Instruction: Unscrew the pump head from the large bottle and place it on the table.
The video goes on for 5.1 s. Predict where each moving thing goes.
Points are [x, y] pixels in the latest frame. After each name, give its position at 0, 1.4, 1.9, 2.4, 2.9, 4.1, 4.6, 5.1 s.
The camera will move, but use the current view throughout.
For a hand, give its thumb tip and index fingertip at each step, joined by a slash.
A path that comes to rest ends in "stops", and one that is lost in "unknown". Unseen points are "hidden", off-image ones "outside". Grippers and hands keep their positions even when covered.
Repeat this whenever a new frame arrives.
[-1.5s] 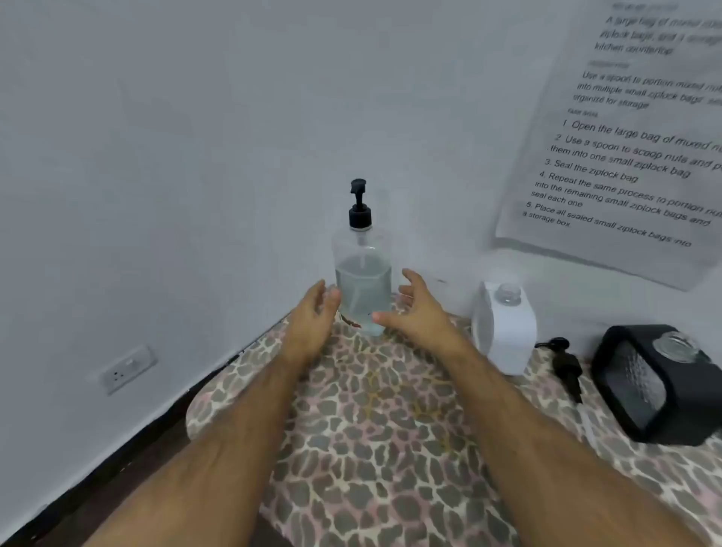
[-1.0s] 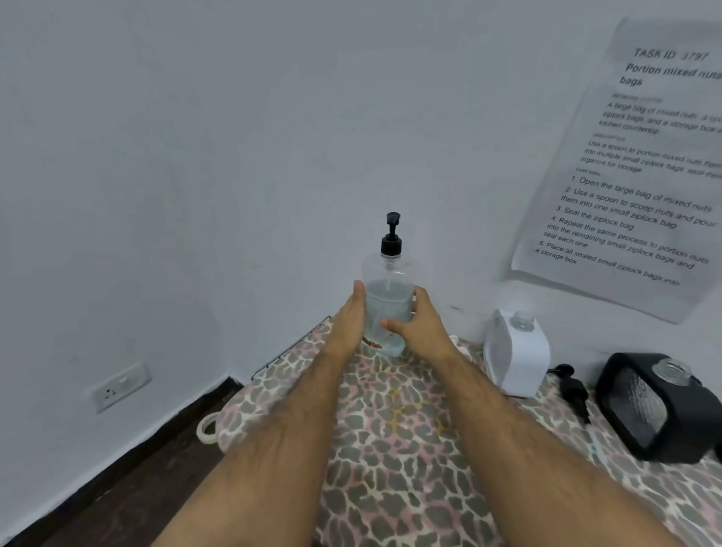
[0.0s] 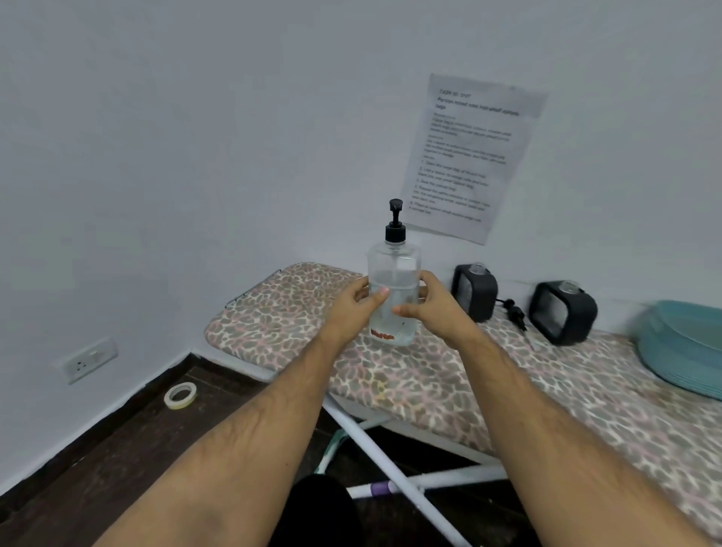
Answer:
large clear bottle: [394, 294] [500, 335] stops
black pump head with long tube: [395, 230] [517, 274] [519, 276] [518, 278] [515, 271] stops
left hand: [387, 289]/[388, 279] [484, 285]/[468, 269] [508, 276]/[519, 262] [509, 279]/[516, 265] [520, 275]/[512, 261] [542, 283]/[510, 252] [501, 275]/[493, 246] [532, 286]/[531, 248]
right hand: [393, 309]/[404, 278] [553, 270]/[525, 271] [541, 290]/[511, 285] [546, 295]/[517, 283] [538, 291]/[512, 284] stops

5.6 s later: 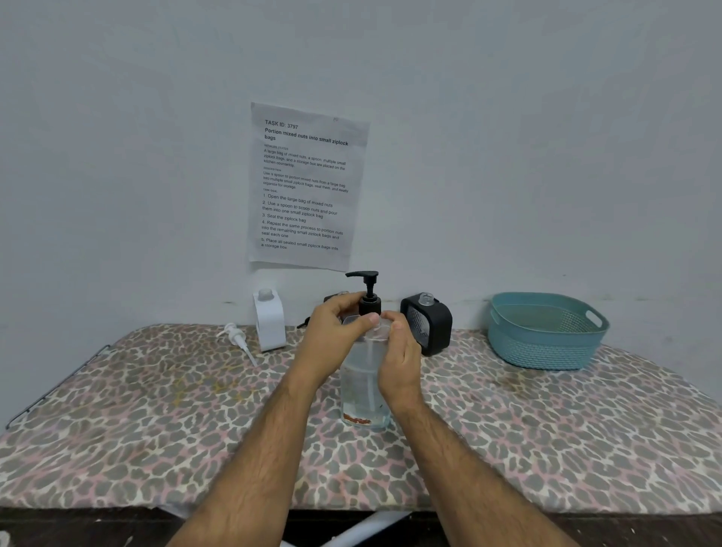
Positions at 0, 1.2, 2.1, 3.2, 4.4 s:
black pump head with long tube: [370, 303] [333, 246] [289, 212] [282, 203] [154, 280]
left hand: [376, 315]/[373, 293] [346, 256]/[340, 242] [304, 218]/[294, 204] [297, 213]/[287, 195] [163, 276]/[162, 275]
right hand: [400, 322]/[376, 315] [398, 322]/[374, 318] [393, 319]/[380, 303] [393, 320]/[371, 313] [370, 306]/[373, 287]

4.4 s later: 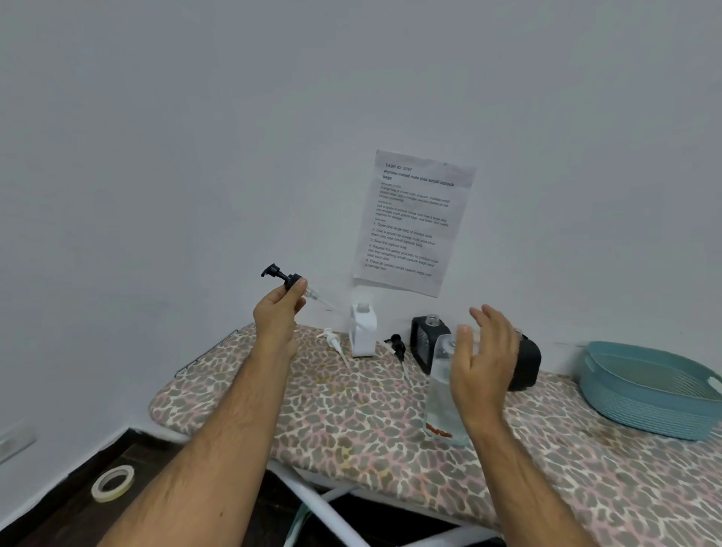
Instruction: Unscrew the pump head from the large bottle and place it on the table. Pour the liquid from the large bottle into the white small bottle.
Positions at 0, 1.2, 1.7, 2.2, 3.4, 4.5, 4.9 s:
large clear bottle: [442, 392] [442, 392] [442, 392] [442, 392] [442, 392] [455, 384] [456, 389]
black pump head with long tube: [293, 282] [250, 368] stops
small white bottle: [362, 330] [362, 330] [362, 330] [363, 329] [376, 394] [391, 391] [393, 391]
left hand: [306, 280]/[303, 279] [258, 360]/[239, 375] [291, 335]/[284, 332] [327, 333]/[321, 329] [364, 395]/[353, 375] [390, 400]/[368, 378] [383, 394]/[376, 375]
right hand: [468, 326]/[470, 311] [322, 381]/[323, 368] [352, 341]/[368, 334] [355, 335]/[376, 330] [404, 378]/[413, 355] [425, 405]/[475, 361] [426, 406]/[465, 373]

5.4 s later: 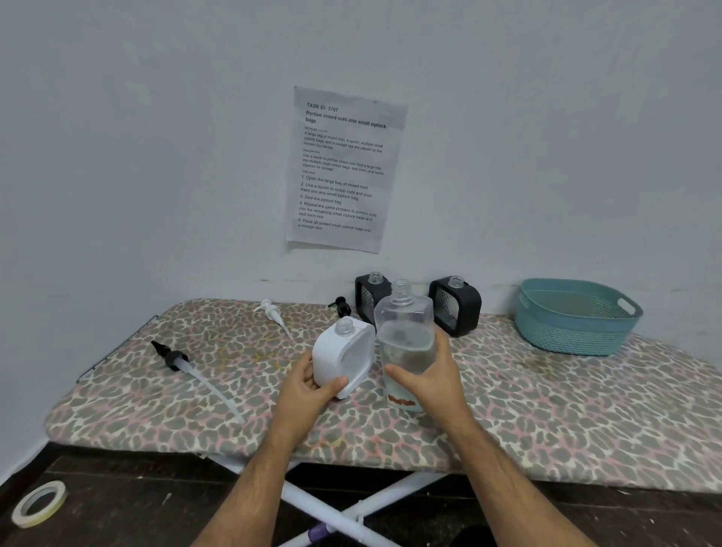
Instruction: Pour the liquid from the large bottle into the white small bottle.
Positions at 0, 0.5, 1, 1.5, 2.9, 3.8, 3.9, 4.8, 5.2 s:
left hand: [347, 379]/[327, 346] [349, 386]/[331, 350] [350, 386]/[331, 351] [351, 384]/[330, 352] [343, 378]/[327, 344] [337, 379]/[318, 349] [337, 379]/[319, 347] [336, 376]/[319, 339] [335, 373]/[315, 337]
right hand: [383, 370]/[417, 325] [389, 380]/[414, 326] [401, 383]/[415, 319] [404, 385]/[413, 319] [405, 378]/[405, 302] [402, 378]/[403, 304] [403, 377]/[404, 301] [407, 370]/[397, 286] [404, 372]/[395, 288]

